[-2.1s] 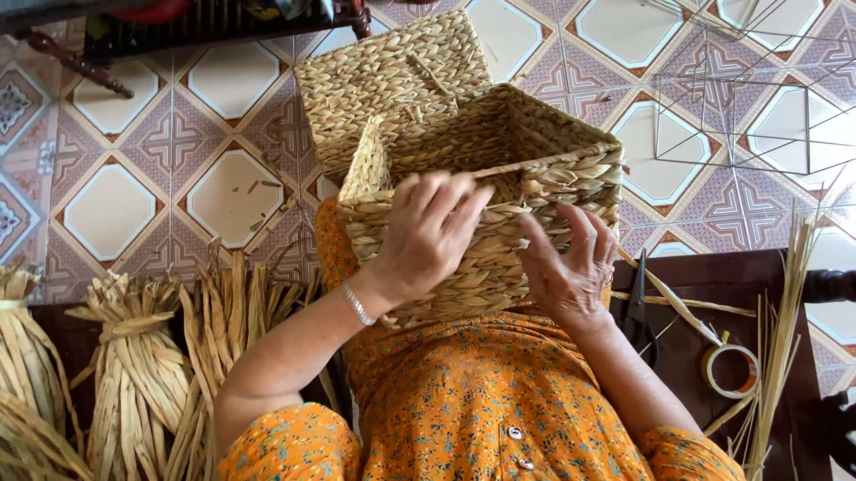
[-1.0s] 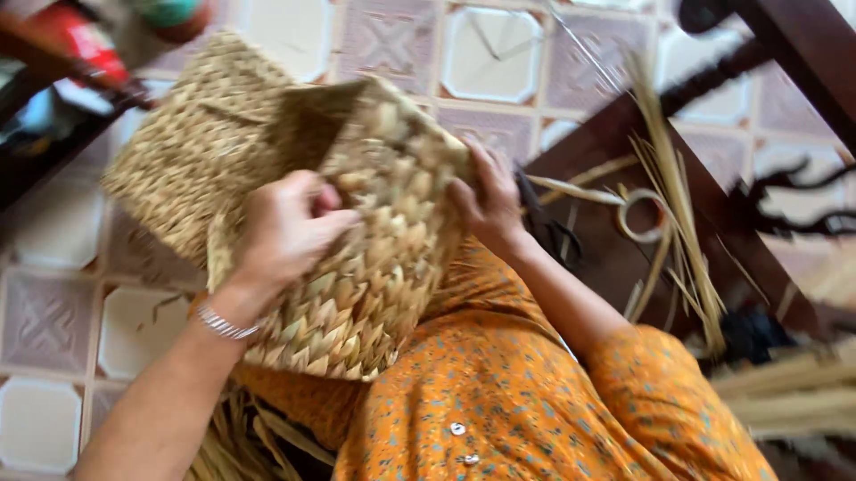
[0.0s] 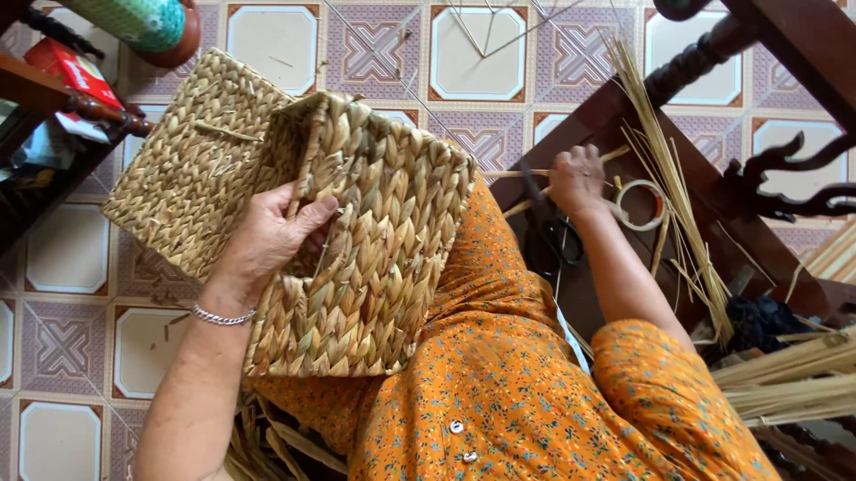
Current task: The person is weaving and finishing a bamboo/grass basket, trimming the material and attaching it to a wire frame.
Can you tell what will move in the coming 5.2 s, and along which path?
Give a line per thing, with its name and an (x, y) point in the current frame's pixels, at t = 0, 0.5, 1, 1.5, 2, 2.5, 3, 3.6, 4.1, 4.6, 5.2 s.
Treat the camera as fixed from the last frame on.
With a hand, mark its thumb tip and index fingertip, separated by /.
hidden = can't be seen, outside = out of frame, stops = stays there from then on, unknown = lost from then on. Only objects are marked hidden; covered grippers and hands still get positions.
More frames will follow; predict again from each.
open woven grass basket: (354, 238) (350, 237) (338, 244) (324, 257) (325, 252) (325, 252) (352, 241) (342, 247) (346, 242) (339, 246) (350, 241)
flat dried grass strip: (575, 183) (631, 178) (467, 192) (392, 208) (392, 213) (353, 214) (376, 195) (355, 212) (355, 214) (346, 211) (354, 206)
left hand: (333, 203)/(338, 201) (334, 200)/(340, 192) (325, 183)/(314, 145) (341, 222)/(333, 220) (340, 237)/(332, 225) (341, 206)/(331, 208) (362, 205)/(357, 205) (347, 212)/(357, 194) (345, 206)/(361, 195) (352, 208)/(355, 186) (343, 210)/(353, 200)
right hand: (551, 169)/(558, 168) (624, 155)/(643, 145) (497, 190)/(483, 176) (431, 195)/(422, 187) (439, 194)/(439, 201) (384, 215)/(379, 204) (397, 197)/(389, 190) (382, 218)/(346, 212) (391, 220)/(353, 204) (384, 218)/(340, 205) (362, 210)/(357, 202)

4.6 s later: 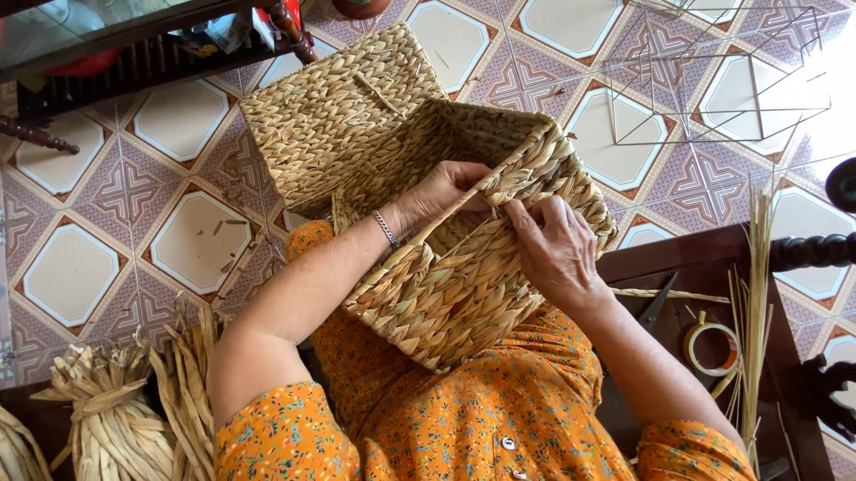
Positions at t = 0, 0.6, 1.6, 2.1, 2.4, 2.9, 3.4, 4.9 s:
open woven grass basket: (472, 230) (472, 231) (470, 222) (462, 223) (459, 223) (450, 220) (455, 216) (461, 221)
flat dried grass strip: (500, 204) (512, 204) (537, 226) (529, 211) (510, 225) (480, 197) (489, 207) (480, 216)
left hand: (494, 204)/(505, 188) (485, 202)/(490, 198) (469, 211)/(478, 212) (472, 220)/(482, 212) (478, 222)/(478, 194) (477, 210)/(463, 181) (469, 187)/(478, 179) (478, 219)/(488, 187)
right hand: (527, 228)/(509, 197) (524, 211)/(526, 203) (589, 273)/(586, 249) (556, 248)/(564, 250) (535, 245)/(550, 257) (480, 190)/(496, 205) (540, 197)/(545, 208) (499, 236)/(500, 230)

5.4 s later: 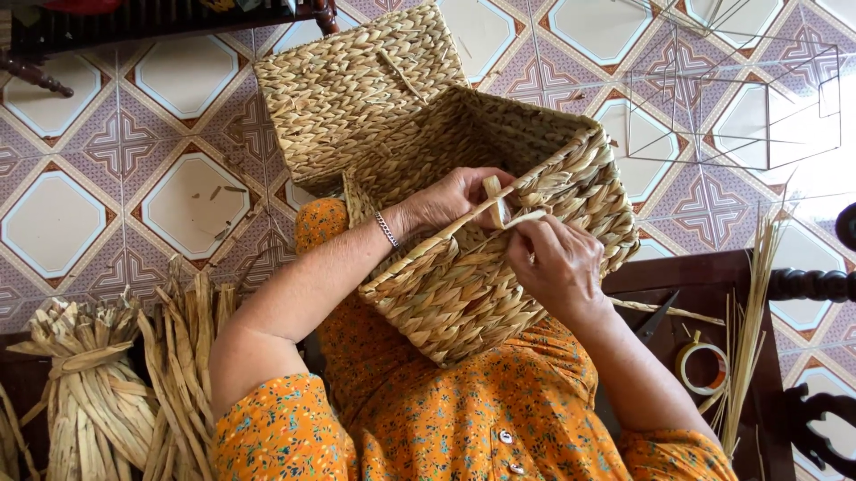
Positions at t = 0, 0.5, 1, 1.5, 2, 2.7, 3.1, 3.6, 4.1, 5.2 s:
flat dried grass strip: (502, 214) (528, 240) (552, 297) (547, 274) (564, 247) (495, 189) (468, 156) (480, 157) (492, 170) (496, 178)
left hand: (502, 222)/(520, 189) (504, 235)/(524, 200) (499, 218)/(512, 212) (510, 232)/(506, 226) (508, 236)/(509, 218) (484, 166)/(489, 201) (473, 147)/(446, 95) (469, 153)/(465, 147) (499, 204)/(506, 193) (500, 219)/(511, 208)
right hand: (517, 231)/(520, 234) (557, 276)/(567, 287) (638, 354)/(624, 373) (543, 273)/(541, 291) (581, 254)/(560, 260) (537, 238)/(533, 227) (529, 252)/(514, 228) (534, 252)/(517, 227) (535, 254)/(521, 229) (519, 237)/(533, 225)

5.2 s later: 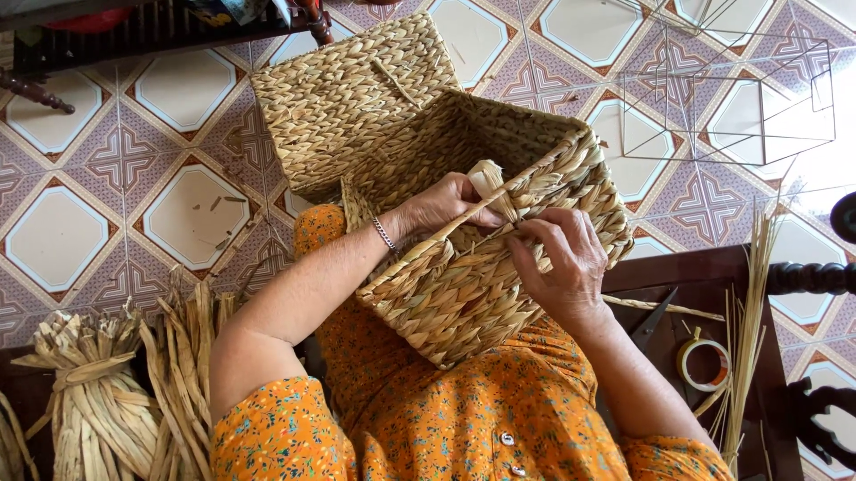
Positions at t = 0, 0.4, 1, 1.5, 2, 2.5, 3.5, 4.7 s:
flat dried grass strip: (490, 182) (493, 184) (515, 288) (504, 294) (440, 183) (498, 182) (474, 182) (484, 201)
left hand: (495, 222)/(506, 211) (497, 221)/(508, 206) (477, 186)/(488, 175) (501, 313)/(498, 291) (449, 199)/(452, 206) (492, 216)/(501, 199) (459, 174)/(461, 173) (490, 229)/(506, 206)
right hand: (513, 240)/(526, 227) (518, 235)/(524, 232) (558, 385)/(562, 380) (531, 276)/(531, 261) (502, 250)/(495, 218) (473, 259)/(494, 213) (499, 262)/(507, 232) (501, 242)/(516, 234)

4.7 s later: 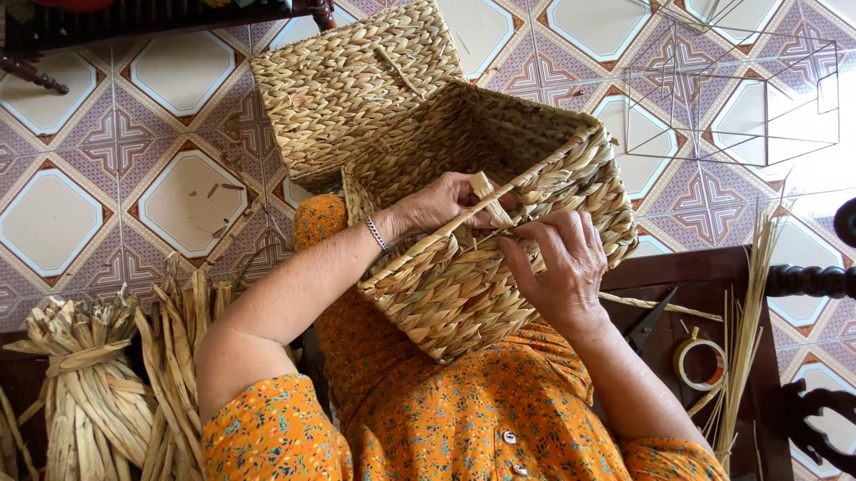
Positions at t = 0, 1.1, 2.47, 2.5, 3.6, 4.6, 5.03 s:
flat dried grass strip: (487, 195) (487, 290) (463, 185) (462, 185) (478, 196) (478, 208) (501, 251)
left hand: (492, 224)/(508, 201) (480, 304)/(484, 293) (460, 179)/(472, 168) (460, 177)/(471, 167) (481, 215)/(484, 206) (488, 231)/(492, 214) (466, 218)/(465, 197)
right hand: (505, 239)/(521, 231) (521, 251)/(519, 224) (488, 274)/(492, 239) (488, 274)/(492, 240) (490, 277)/(491, 244) (490, 245)/(498, 233) (526, 281)/(531, 280)

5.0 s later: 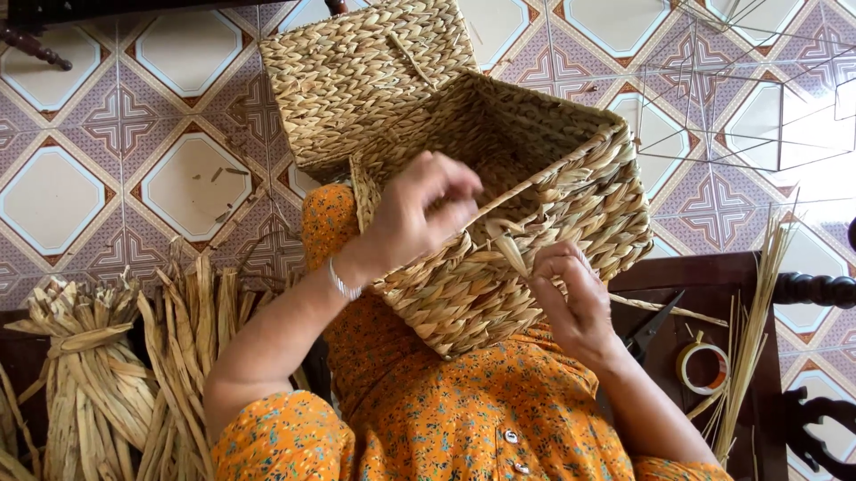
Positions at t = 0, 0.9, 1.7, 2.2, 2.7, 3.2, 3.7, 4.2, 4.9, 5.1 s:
flat dried grass strip: (511, 249) (467, 199) (489, 215) (491, 197) (494, 198) (493, 196) (490, 193) (486, 195) (479, 195) (476, 195)
left hand: (478, 213)/(477, 192) (478, 206)/(474, 207) (488, 195)/(500, 183) (485, 215)/(494, 219) (484, 234)/(499, 228) (471, 238)/(489, 233) (483, 220)/(504, 214) (475, 192)/(490, 197) (477, 187)/(481, 153) (460, 187)/(475, 163)
right hand: (536, 280)/(541, 279) (523, 255)/(507, 237) (493, 267)/(499, 227) (496, 265)/(491, 235) (507, 267)/(489, 244) (513, 268)/(488, 244) (517, 272)/(488, 242) (537, 252)/(534, 229) (526, 270)/(501, 244) (515, 269)/(500, 245)

